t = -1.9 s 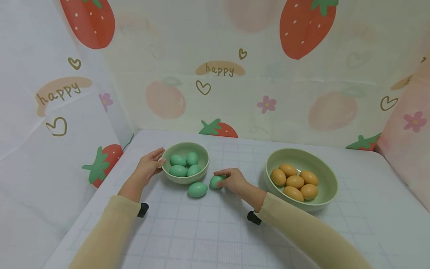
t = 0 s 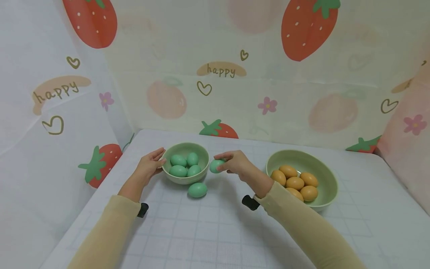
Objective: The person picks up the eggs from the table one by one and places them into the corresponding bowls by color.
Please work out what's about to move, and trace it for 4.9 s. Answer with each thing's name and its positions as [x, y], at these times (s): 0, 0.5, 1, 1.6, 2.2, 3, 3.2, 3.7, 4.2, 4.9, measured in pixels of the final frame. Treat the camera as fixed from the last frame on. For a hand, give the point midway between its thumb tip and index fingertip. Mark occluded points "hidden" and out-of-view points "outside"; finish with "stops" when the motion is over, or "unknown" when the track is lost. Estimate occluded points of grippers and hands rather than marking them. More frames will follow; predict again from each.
green egg: [217, 166] [212, 162] [206, 160] [196, 159] [190, 162] [186, 163] [187, 161] stops
right hand: [213, 161] [208, 158] [203, 155] [194, 155] [187, 158] [186, 159] [188, 157] [196, 155] [203, 162] [202, 178]

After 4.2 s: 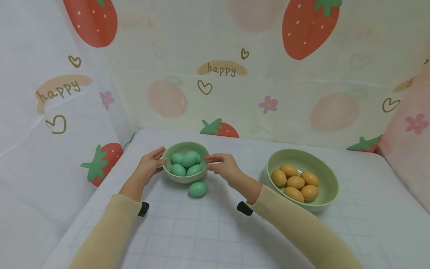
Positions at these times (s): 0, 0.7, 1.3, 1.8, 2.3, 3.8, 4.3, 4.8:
green egg: [198, 189] [198, 189] [198, 189] [197, 190] [198, 190] [196, 170] [193, 164] [190, 170]
right hand: [204, 161] [202, 177] [198, 184] [196, 186] [196, 185] [196, 164] [192, 160] [188, 165]

